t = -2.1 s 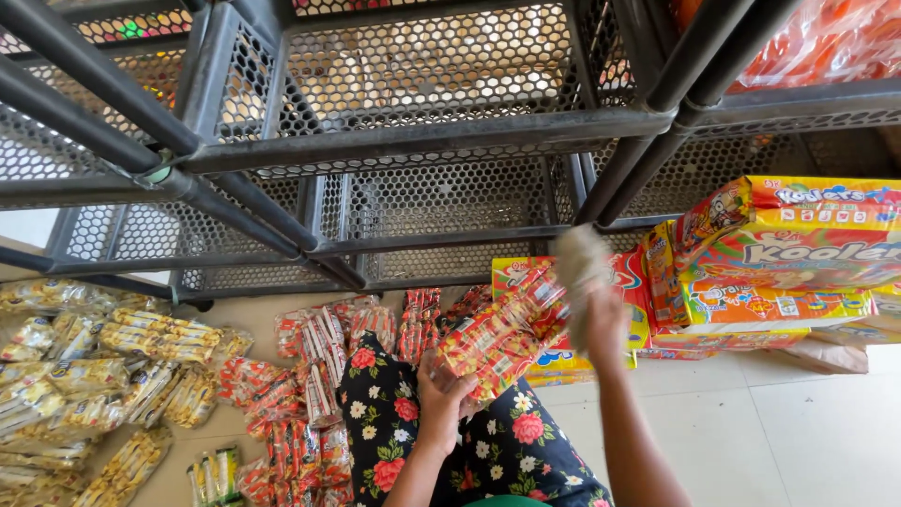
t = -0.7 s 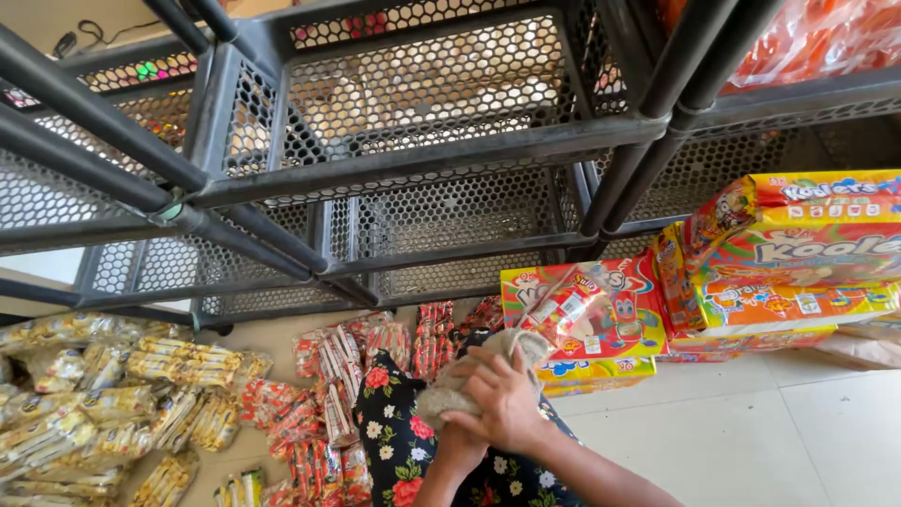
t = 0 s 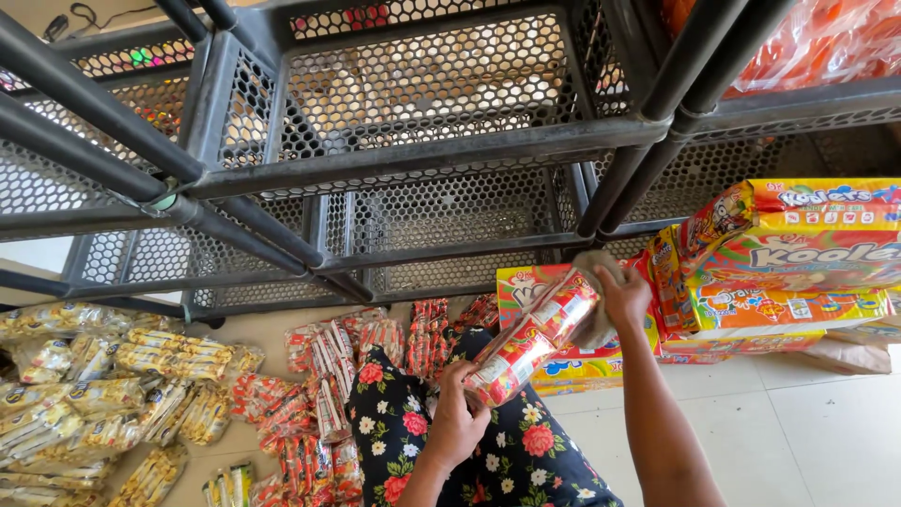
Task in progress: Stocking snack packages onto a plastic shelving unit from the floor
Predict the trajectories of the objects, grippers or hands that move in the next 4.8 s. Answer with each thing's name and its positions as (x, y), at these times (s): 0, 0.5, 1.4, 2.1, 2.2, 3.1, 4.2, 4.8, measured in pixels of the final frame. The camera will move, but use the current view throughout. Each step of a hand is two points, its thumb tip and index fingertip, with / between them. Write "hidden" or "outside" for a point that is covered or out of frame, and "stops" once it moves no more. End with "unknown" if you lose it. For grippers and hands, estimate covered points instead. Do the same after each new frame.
red and yellow snack multipack: (535, 338) (541, 328) (515, 323) (517, 329) (515, 330) (517, 328) (504, 278) (547, 259)
grey cleaning cloth: (598, 289) (631, 322) (631, 322) (631, 322) (631, 322) (631, 322) (609, 320) (540, 292)
left hand: (485, 406)/(473, 367) (487, 421)/(471, 364) (484, 351)/(473, 314) (483, 327)/(478, 308) (481, 325)/(477, 309) (499, 331)/(491, 329) (474, 271)/(465, 284) (525, 309)/(521, 299)
right hand: (597, 271)/(609, 286) (619, 310)/(583, 295) (521, 348)/(533, 305) (510, 361)/(536, 302) (509, 366)/(537, 308) (531, 335)/(545, 328) (576, 309)/(602, 283) (517, 304)/(527, 286)

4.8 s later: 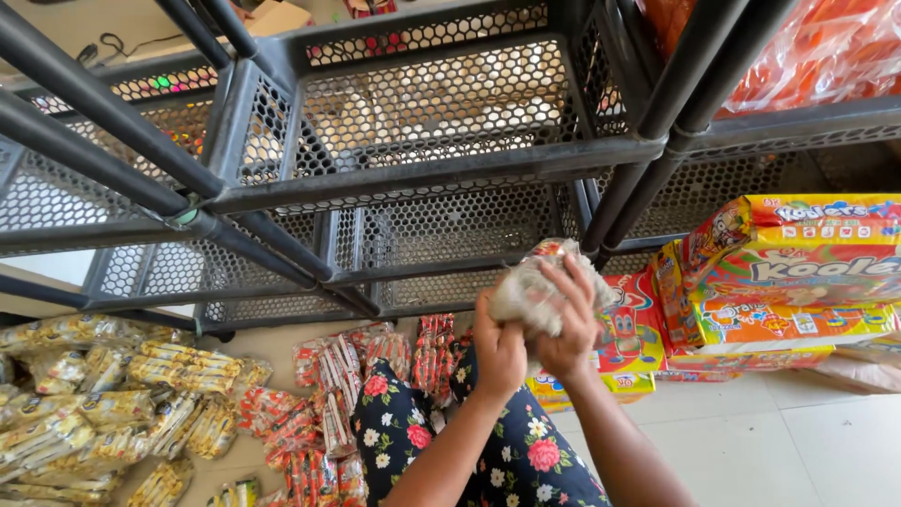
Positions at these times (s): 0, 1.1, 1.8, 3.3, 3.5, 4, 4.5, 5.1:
red and yellow snack multipack: (546, 268) (518, 289) (498, 287) (539, 307) (537, 308) (529, 304) (531, 305) (536, 311)
grey cleaning cloth: (538, 296) (544, 347) (540, 358) (582, 350) (598, 326) (584, 299) (565, 281) (586, 275)
left hand: (525, 316)/(521, 306) (498, 290)/(493, 286) (534, 331)/(534, 311) (514, 296)/(515, 295) (504, 281)/(508, 288) (486, 285)/(491, 299) (503, 292)/(505, 311) (507, 298)/(508, 317)
right hand: (517, 311)/(527, 294) (500, 340)/(529, 342) (528, 331)/(530, 318) (579, 286)/(582, 289) (621, 286)/(641, 283) (615, 265)/(616, 271) (563, 275)/(560, 266) (581, 261)/(584, 267)

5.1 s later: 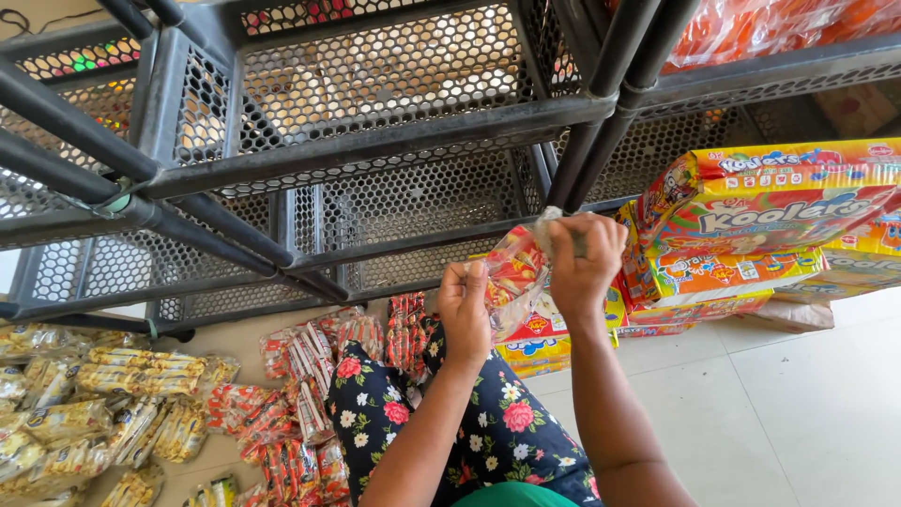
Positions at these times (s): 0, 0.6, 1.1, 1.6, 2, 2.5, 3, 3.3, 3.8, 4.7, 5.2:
red and yellow snack multipack: (511, 275) (515, 280) (513, 280) (506, 282) (502, 283) (512, 280) (505, 282) (507, 282) (511, 304) (471, 306) (468, 325)
grey cleaning cloth: (558, 234) (586, 216) (559, 252) (560, 258) (555, 261) (562, 260) (598, 279) (607, 278) (607, 278) (551, 255) (524, 264)
left hand: (482, 265)/(484, 283) (478, 267)/(484, 280) (491, 270)/(496, 286) (487, 274)/(491, 287) (484, 273)/(487, 287) (482, 270)/(484, 284) (466, 266)/(473, 281) (478, 266)/(477, 278) (507, 294)/(488, 293) (445, 317)/(438, 313) (412, 347)/(414, 350)
right hand: (552, 222)/(555, 227) (586, 207)/(591, 217) (536, 259)/(549, 262) (506, 272)/(523, 274) (510, 269)/(526, 270) (550, 232)/(566, 236) (561, 249)/(574, 249) (543, 255)/(536, 236) (521, 262)/(514, 276) (538, 259)/(543, 252) (518, 269)/(525, 262)

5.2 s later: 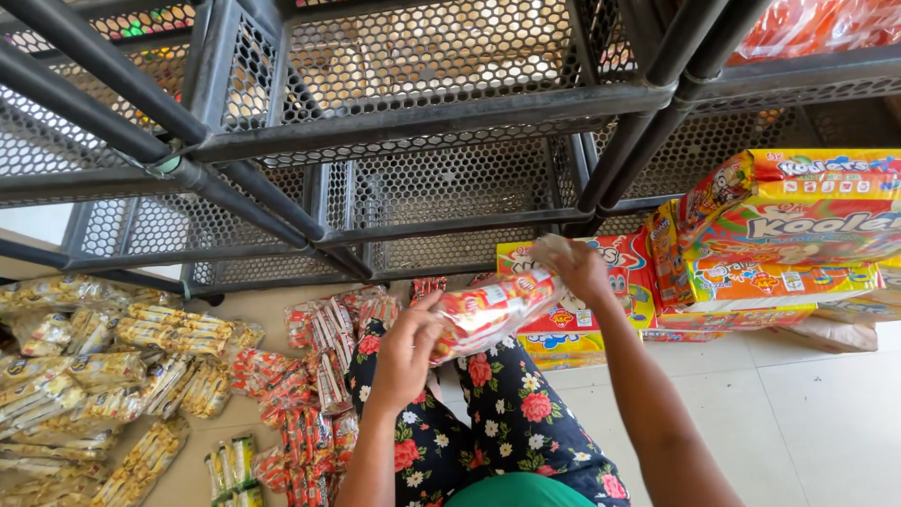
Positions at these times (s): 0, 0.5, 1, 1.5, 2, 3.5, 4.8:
red and yellow snack multipack: (496, 310) (429, 331) (377, 339) (384, 336) (390, 329) (399, 327) (396, 338)
grey cleaning cloth: (555, 255) (575, 287) (604, 272) (537, 280) (609, 296) (617, 298) (603, 287)
left hand: (438, 326)/(440, 330) (340, 364)/(341, 360) (289, 384)/(288, 380) (300, 382)/(300, 376) (305, 372)/(298, 368) (313, 366)/(307, 364) (310, 374)/(308, 372)
right hand: (548, 260)/(556, 254) (522, 277)/(541, 242) (606, 264)/(650, 249) (493, 282)/(528, 239) (623, 305)/(650, 283) (608, 310)/(637, 290) (582, 287)/(592, 264)

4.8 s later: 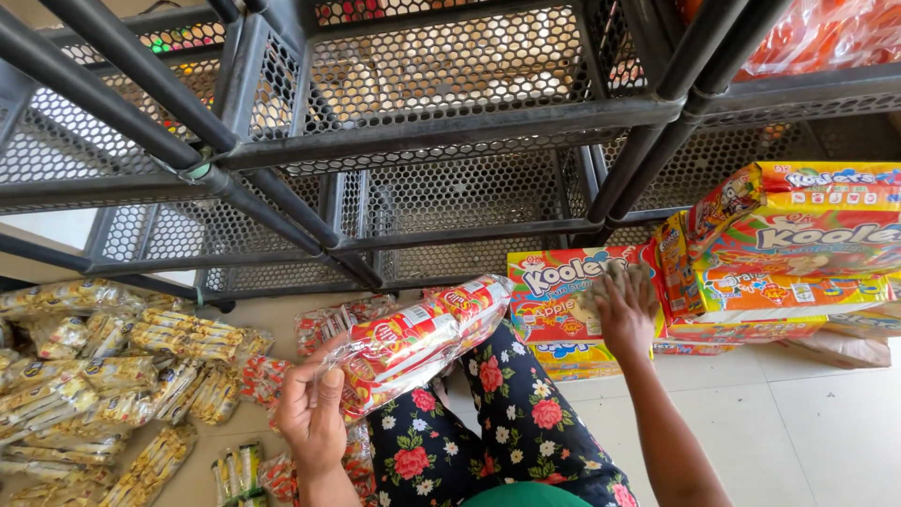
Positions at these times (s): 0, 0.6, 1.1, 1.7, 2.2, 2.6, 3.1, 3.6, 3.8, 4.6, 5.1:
red and yellow snack multipack: (420, 342) (432, 339) (438, 341) (506, 336) (496, 337) (504, 335) (490, 336) (492, 335) (482, 339) (500, 327) (503, 329)
grey cleaning cloth: (617, 296) (688, 413) (682, 405) (463, 324) (581, 285) (482, 358) (565, 310) (495, 340) (528, 308) (574, 292) (554, 295)
left hand: (337, 377)/(333, 374) (339, 374)/(334, 368) (352, 367)/(353, 363) (419, 351)/(419, 361) (411, 355)/(411, 365) (415, 353)/(414, 365) (415, 353)/(413, 365) (420, 348)/(418, 361) (417, 350)/(414, 364) (461, 359)/(465, 352) (502, 360)/(474, 329)
right hand: (596, 296)/(605, 273) (697, 393)/(684, 391) (714, 383)/(705, 399) (460, 352)/(454, 316) (584, 298)/(587, 296) (466, 383)/(466, 348) (578, 312)/(573, 302) (462, 358)/(468, 320) (519, 307)/(512, 293) (590, 297)/(589, 277) (574, 311)/(564, 306)

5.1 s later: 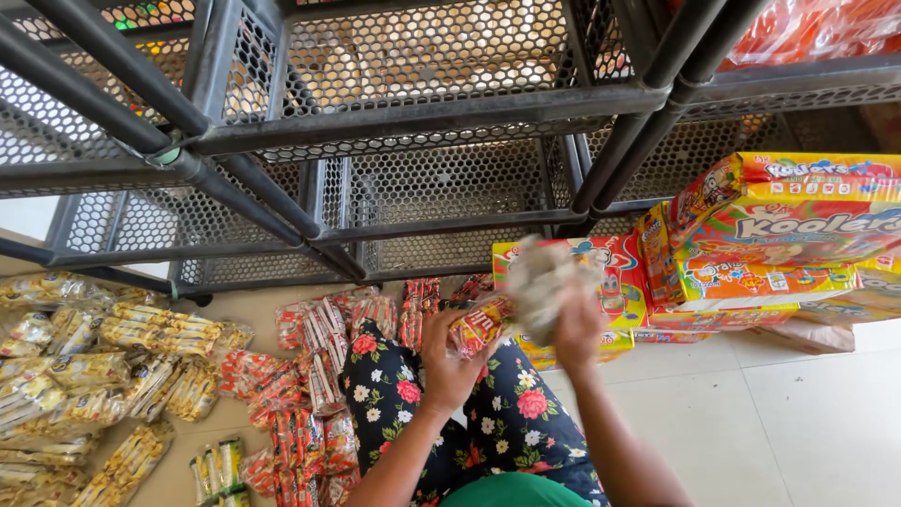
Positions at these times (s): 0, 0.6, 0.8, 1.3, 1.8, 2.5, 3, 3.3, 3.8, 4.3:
red and yellow snack multipack: (496, 315) (508, 317) (515, 311) (507, 325) (496, 332) (504, 324) (506, 322) (509, 323) (502, 333) (474, 346)
grey cleaning cloth: (546, 282) (555, 277) (600, 267) (513, 313) (545, 275) (490, 309) (588, 262) (627, 310) (649, 345) (563, 276)
left hand: (494, 346)/(468, 316) (482, 355)/(461, 327) (481, 354)/(460, 327) (477, 354)/(457, 330) (449, 343)/(439, 349) (454, 345)/(455, 358) (451, 342)/(454, 360) (453, 341)/(458, 353) (448, 348)/(452, 353) (418, 375)/(430, 370)
right hand: (566, 298)/(556, 293) (566, 264)/(563, 268) (614, 263)/(604, 261) (489, 343)/(490, 305) (549, 287)/(558, 260) (487, 327)/(500, 293) (588, 274)/(594, 254) (632, 329)/(649, 312) (667, 343)/(655, 343) (529, 287)/(537, 277)

